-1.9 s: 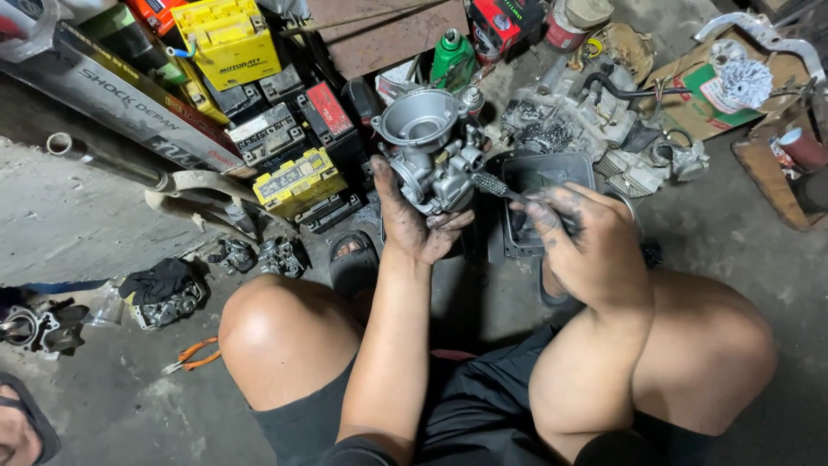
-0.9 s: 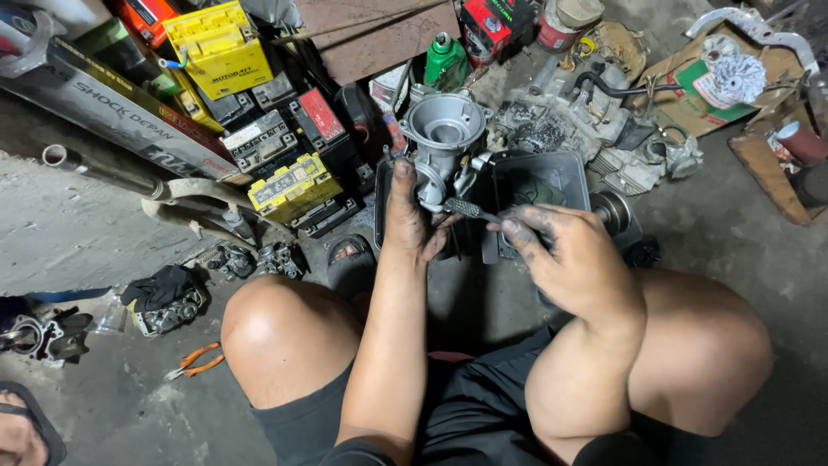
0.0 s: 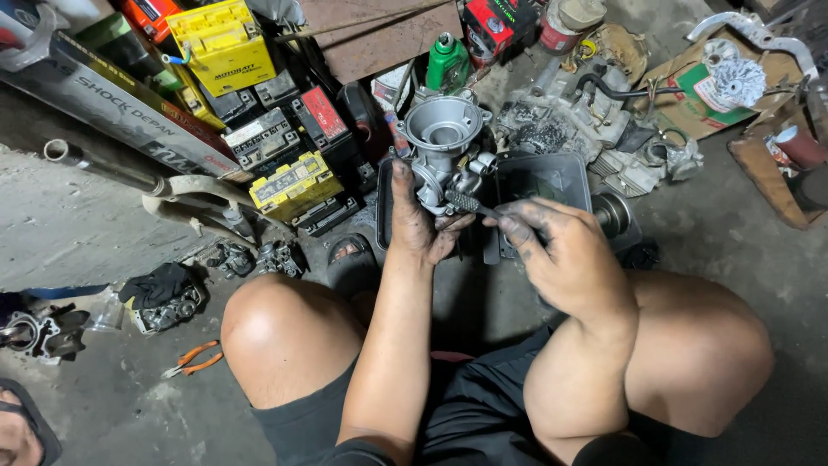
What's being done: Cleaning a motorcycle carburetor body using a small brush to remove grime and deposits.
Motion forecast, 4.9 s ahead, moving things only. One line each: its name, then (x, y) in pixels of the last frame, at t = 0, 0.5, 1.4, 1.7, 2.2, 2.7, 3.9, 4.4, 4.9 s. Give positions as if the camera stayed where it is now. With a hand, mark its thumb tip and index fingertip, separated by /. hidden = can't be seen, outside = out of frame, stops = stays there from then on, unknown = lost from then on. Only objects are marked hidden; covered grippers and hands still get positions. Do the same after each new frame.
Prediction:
silver carburetor body: (445, 155) (443, 148) (432, 136) (436, 136) (445, 141) (449, 140) (498, 148) (454, 126) (434, 119)
small dark toothbrush: (498, 216) (509, 216) (504, 205) (503, 212) (514, 198) (559, 174) (583, 158) (538, 190) (499, 194)
left hand: (382, 153)/(444, 182) (424, 152)/(434, 169) (453, 153)/(394, 128) (463, 169)/(400, 124) (479, 179)/(394, 132) (474, 176)/(390, 133) (458, 169)/(451, 138) (439, 157)/(413, 124) (425, 162)/(392, 134)
right hand: (508, 219)/(496, 224) (513, 219)/(506, 231) (515, 214)/(506, 218) (511, 217)/(501, 223) (525, 203)/(508, 219) (535, 187)/(523, 184) (523, 179)/(543, 160) (538, 200)/(520, 192) (503, 200)/(480, 197)

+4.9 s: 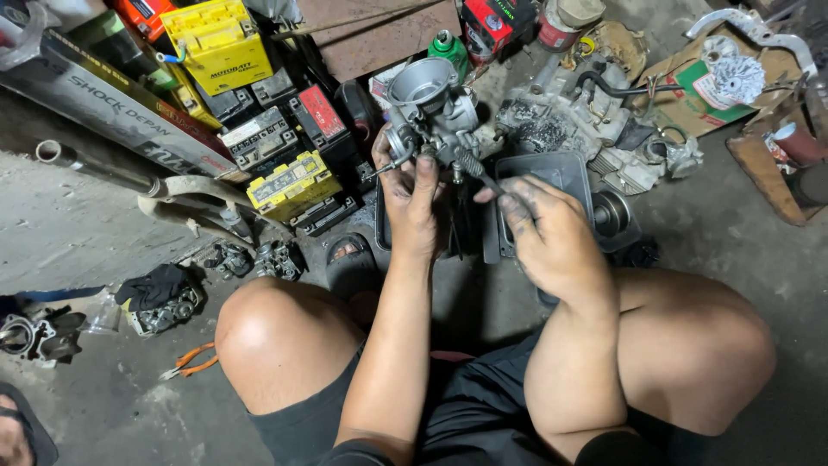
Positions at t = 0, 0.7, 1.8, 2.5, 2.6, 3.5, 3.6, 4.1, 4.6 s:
silver carburetor body: (433, 118) (434, 119) (484, 150) (474, 149) (480, 150) (449, 138) (454, 140) (436, 139) (432, 134)
small dark toothbrush: (499, 193) (495, 195) (519, 201) (518, 198) (512, 195) (494, 204) (502, 194) (500, 214) (518, 196)
left hand: (424, 161)/(391, 133) (428, 154)/(388, 117) (454, 177)/(442, 119) (433, 181)/(436, 126) (441, 182)/(438, 122) (411, 179)/(401, 125) (418, 184)/(407, 128) (397, 176)/(397, 123) (391, 177)/(391, 131)
right hand: (503, 199)/(480, 196) (505, 208)/(485, 205) (534, 210)/(518, 206) (531, 209)/(518, 204) (523, 209)/(509, 203) (505, 215)/(495, 210) (505, 206)/(496, 203) (512, 223)/(501, 222) (529, 206)/(523, 200)

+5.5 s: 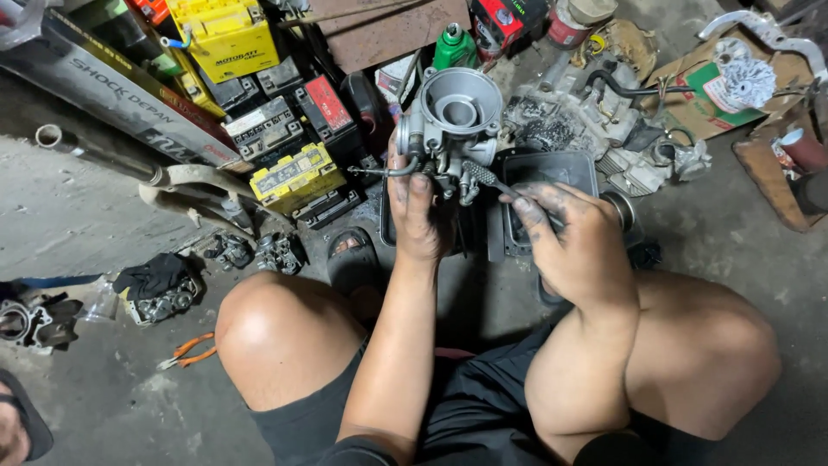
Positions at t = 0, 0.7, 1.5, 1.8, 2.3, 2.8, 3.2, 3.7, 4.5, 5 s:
silver carburetor body: (450, 132) (434, 145) (445, 139) (445, 141) (449, 126) (438, 121) (434, 122) (436, 129) (426, 149) (416, 160)
small dark toothbrush: (511, 193) (504, 219) (526, 201) (526, 201) (510, 214) (500, 204) (497, 205) (508, 209) (509, 215) (514, 213)
left hand: (420, 174)/(399, 120) (400, 181)/(398, 132) (421, 184)/(398, 114) (426, 185)/(397, 119) (455, 169)/(397, 116) (415, 149)/(400, 113) (409, 137)/(387, 126) (385, 156)/(408, 127) (354, 149)/(415, 131) (354, 157)/(429, 111)
right hand: (516, 204)/(508, 197) (515, 230)/(503, 232) (540, 209)/(524, 206) (538, 215)/(536, 210) (520, 226)/(517, 219) (506, 211)/(503, 204) (505, 214)/(503, 203) (517, 217)/(513, 212) (520, 223)/(514, 222) (525, 217)/(514, 215)

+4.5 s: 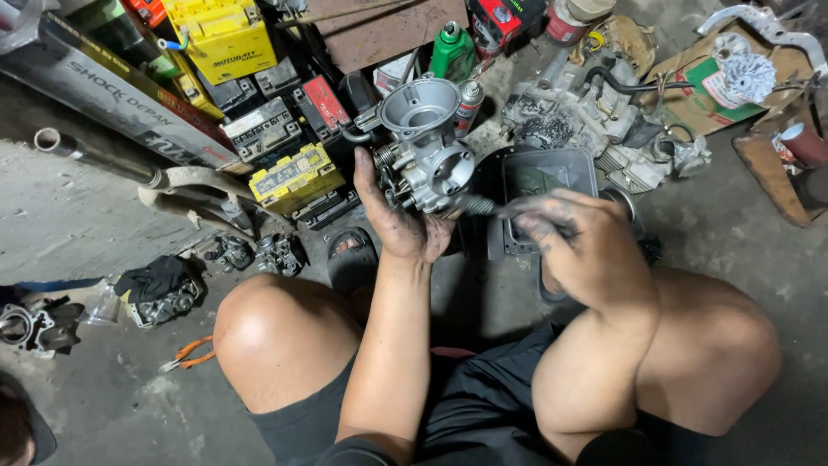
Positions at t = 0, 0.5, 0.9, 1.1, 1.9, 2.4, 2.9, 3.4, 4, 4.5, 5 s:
silver carburetor body: (426, 146) (417, 157) (417, 169) (416, 168) (417, 164) (421, 169) (422, 174) (410, 177) (407, 172) (410, 173) (473, 201)
small dark toothbrush: (510, 212) (514, 211) (528, 196) (519, 195) (581, 157) (584, 155) (575, 162) (526, 178) (522, 197) (507, 219) (582, 192)
left hand: (354, 147)/(415, 128) (353, 154)/(429, 108) (348, 146)/(465, 122) (347, 159)/(470, 120) (358, 152)/(454, 119) (363, 153)/(440, 96) (372, 161)/(408, 122) (374, 164)/(414, 133) (386, 164)/(429, 139) (388, 165)/(434, 147) (400, 175)/(450, 163)
right hand: (520, 221)/(515, 219) (525, 215)/(515, 213) (534, 206)/(522, 203) (525, 206)/(516, 203) (588, 175)/(581, 164) (594, 175)/(590, 166) (580, 177)/(573, 182) (541, 190)/(537, 184) (533, 209)/(524, 202) (515, 225)/(502, 223) (519, 270)/(570, 214)

